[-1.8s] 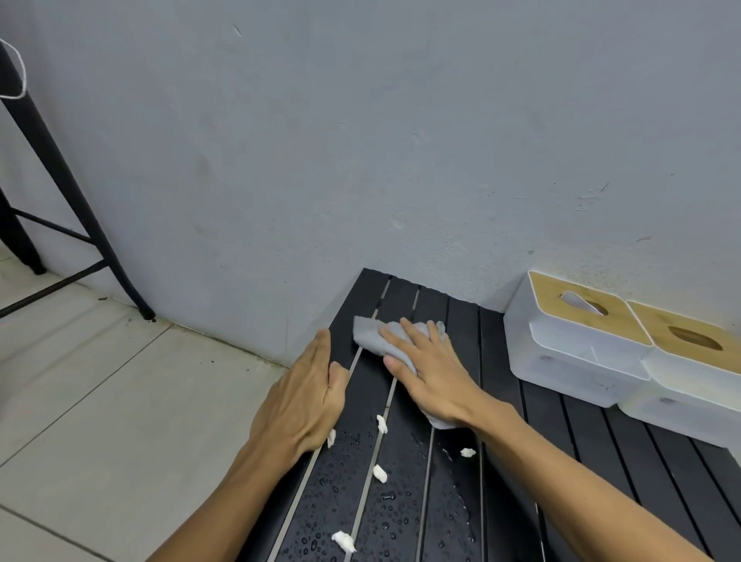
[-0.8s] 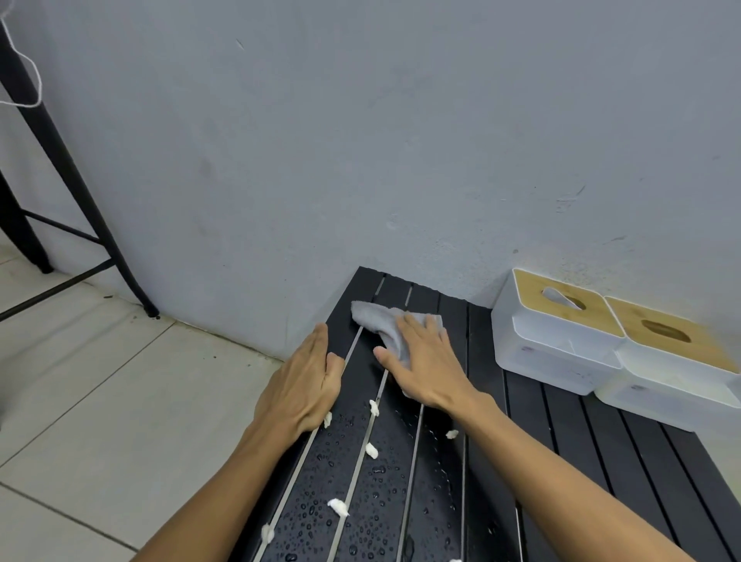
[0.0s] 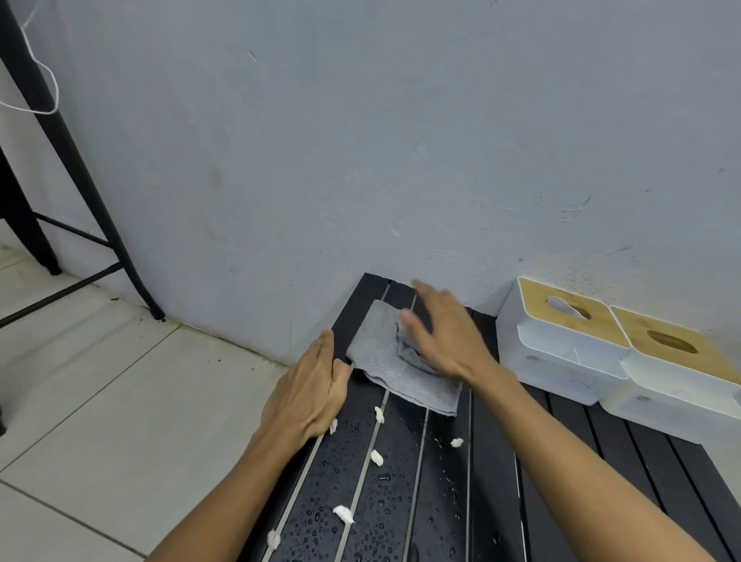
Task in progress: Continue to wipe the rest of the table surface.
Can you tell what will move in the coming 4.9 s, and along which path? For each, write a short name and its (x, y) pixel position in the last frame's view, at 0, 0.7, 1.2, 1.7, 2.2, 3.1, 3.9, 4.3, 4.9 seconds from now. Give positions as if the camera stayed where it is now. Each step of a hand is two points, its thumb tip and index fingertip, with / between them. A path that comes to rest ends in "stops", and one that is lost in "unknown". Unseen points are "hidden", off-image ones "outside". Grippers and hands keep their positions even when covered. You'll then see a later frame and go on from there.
grey cleaning cloth: (399, 359) (386, 321) (350, 377) (357, 467) (323, 443) (452, 411) (470, 467) (379, 411) (281, 526)
white paper scraps: (376, 458) (376, 458) (376, 458) (366, 506) (350, 514) (350, 514) outside outside outside
left hand: (339, 357)/(329, 326) (336, 357)/(329, 325) (297, 327)/(299, 309) (249, 401)/(272, 371) (237, 433)/(256, 407) (262, 457)/(281, 418) (263, 460)/(280, 413) (249, 455)/(296, 427) (211, 436)/(237, 412)
right hand: (406, 310)/(416, 280) (365, 305)/(367, 296) (329, 363)/(314, 345) (337, 450)/(322, 485) (298, 434)/(288, 403) (436, 387)/(427, 391) (472, 412)/(437, 386) (360, 396)/(357, 383) (227, 536)/(225, 477)

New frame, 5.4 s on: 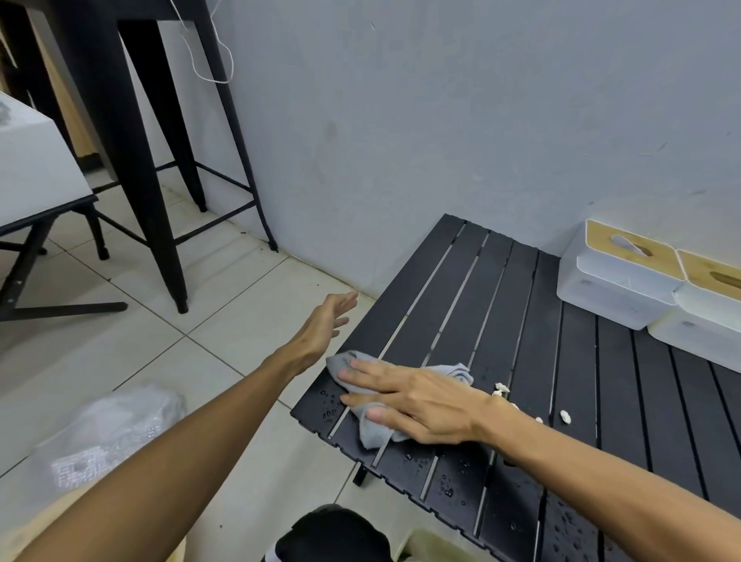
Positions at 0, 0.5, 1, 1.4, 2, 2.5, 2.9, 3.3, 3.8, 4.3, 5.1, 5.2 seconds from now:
grey cleaning cloth: (386, 392) (439, 311) (403, 338) (373, 373) (399, 433) (476, 356) (474, 377) (554, 369) (530, 423) (622, 399) (640, 512) (644, 477)
white paper scraps: (515, 403) (515, 403) (515, 403) (515, 403) (515, 403) (558, 439) (585, 462) (547, 455) (521, 446) (550, 471) stops
left hand: (337, 295)/(357, 290) (369, 304)/(392, 301) (370, 299)/(366, 283) (352, 307)/(368, 321) (371, 329)/(386, 314) (385, 357)/(388, 325) (387, 357)/(389, 325) (387, 358)/(390, 326) (387, 360)/(390, 329) (395, 366)/(399, 334) (423, 394)/(424, 359) (427, 405)/(430, 368)
right hand: (370, 404)/(345, 387) (464, 264)/(449, 306) (370, 324)/(385, 295) (317, 379)/(332, 333) (383, 460)/(355, 421) (464, 330)/(446, 340) (449, 390)/(449, 364) (531, 321)/(524, 319) (515, 415)/(499, 408) (606, 398)/(593, 384) (641, 473)/(625, 429) (635, 447)/(619, 414)

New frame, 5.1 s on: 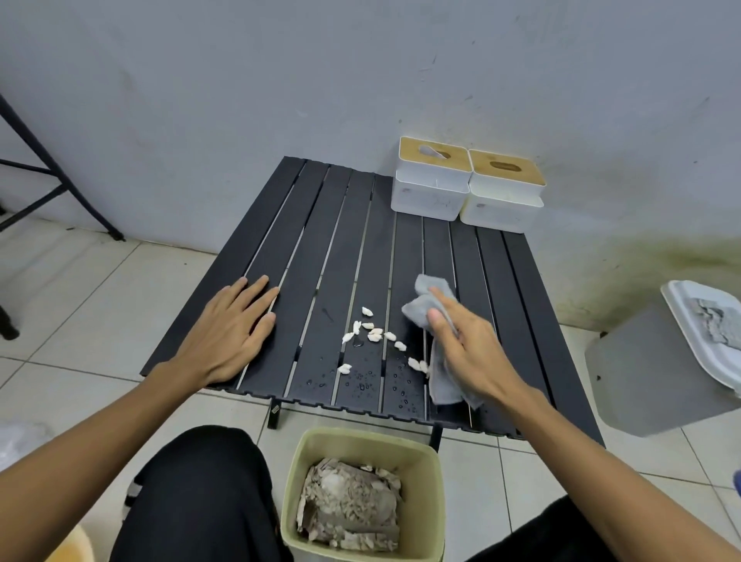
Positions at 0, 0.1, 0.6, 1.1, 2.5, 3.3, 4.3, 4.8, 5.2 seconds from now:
grey cleaning cloth: (440, 340) (445, 318) (427, 349) (440, 357) (394, 305) (370, 383) (489, 388) (448, 315) (341, 314)
white paper scraps: (377, 338) (377, 338) (365, 334) (374, 350) (369, 348) (337, 446) hidden hidden hidden
right hand: (433, 312)/(427, 288) (433, 298)/(427, 281) (404, 344)/(395, 324) (437, 323)/(430, 302) (362, 294)/(359, 296) (350, 393)/(331, 378) (474, 378)/(489, 341) (423, 281)/(444, 282) (309, 304)/(326, 280)

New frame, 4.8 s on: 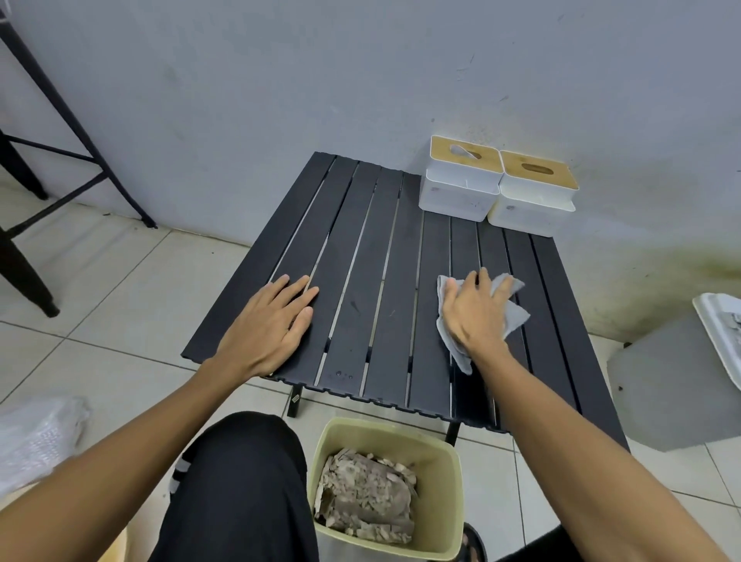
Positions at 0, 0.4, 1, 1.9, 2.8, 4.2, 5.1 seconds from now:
grey cleaning cloth: (475, 315) (370, 309) (388, 284) (314, 288) (238, 338) (555, 388) (571, 401)
left hand: (306, 308)/(312, 286) (305, 304)/(314, 284) (300, 299)/(307, 276) (219, 268)/(235, 254) (218, 275)/(239, 272) (370, 318)/(368, 283) (452, 331)/(440, 303)
right hand: (452, 280)/(472, 282) (340, 297)/(357, 274) (369, 269)/(383, 254) (294, 271)/(309, 255) (221, 366)/(211, 331) (530, 372)/(539, 336) (541, 371)/(564, 342)

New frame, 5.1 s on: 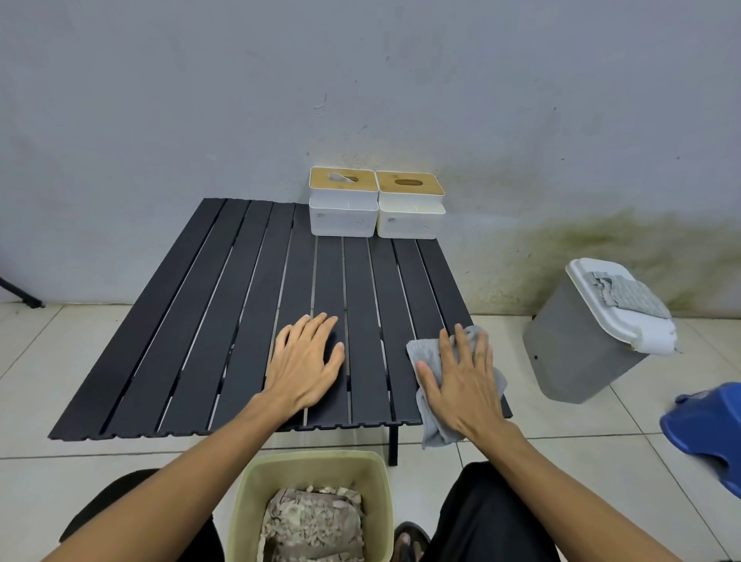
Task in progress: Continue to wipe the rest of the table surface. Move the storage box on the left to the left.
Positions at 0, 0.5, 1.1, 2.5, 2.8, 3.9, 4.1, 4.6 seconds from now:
grey cleaning cloth: (452, 380) (458, 388) (464, 400) stops
white wooden-lidded storage box with tissue: (344, 202) (344, 202) (344, 202) (313, 181) (280, 180) (272, 199) stops
left hand: (338, 344)/(331, 319) (343, 340)/(336, 317) (330, 269)/(321, 241) (275, 183)/(276, 197) (239, 178)/(245, 192) (233, 198)/(241, 208) stops
right hand: (422, 360)/(445, 329) (430, 363)/(456, 335) (368, 273)/(392, 246) (317, 207)/(343, 189) (284, 205)/(309, 182) (274, 222)/(297, 200) stops

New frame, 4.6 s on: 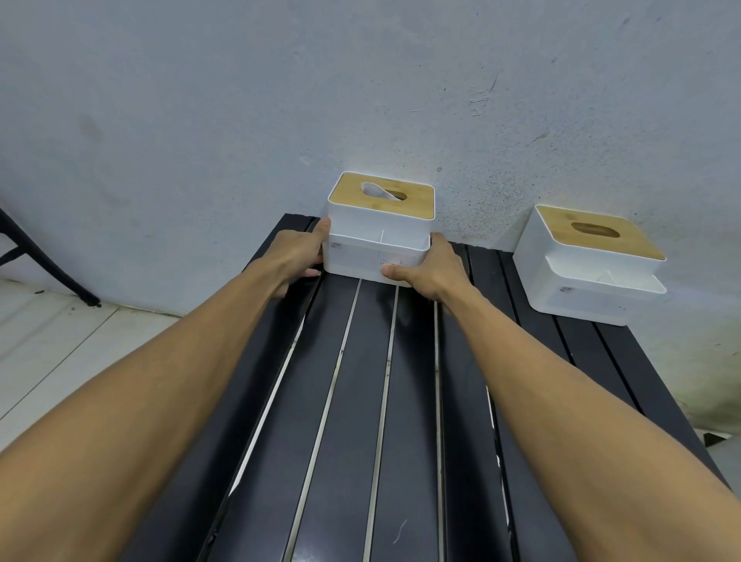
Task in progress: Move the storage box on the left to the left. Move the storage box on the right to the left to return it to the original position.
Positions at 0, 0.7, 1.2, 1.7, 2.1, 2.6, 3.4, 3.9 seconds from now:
empty white wooden-lidded storage box: (589, 264) (589, 264) (589, 264) (597, 265) (585, 253) (531, 256) (520, 253) (519, 252)
left hand: (329, 218)/(333, 241) (349, 214)/(337, 193) (550, 229)/(536, 195) (587, 269)/(560, 263) (560, 265)/(564, 254) (504, 259)/(512, 260) (490, 256)/(497, 246) (491, 256)/(486, 238)
right hand: (384, 269)/(417, 239) (404, 257)/(453, 216) (599, 254)/(645, 204) (608, 287)/(653, 268) (591, 287)/(642, 255) (548, 293)/(590, 251) (544, 293)/(578, 253) (540, 295)/(580, 251)

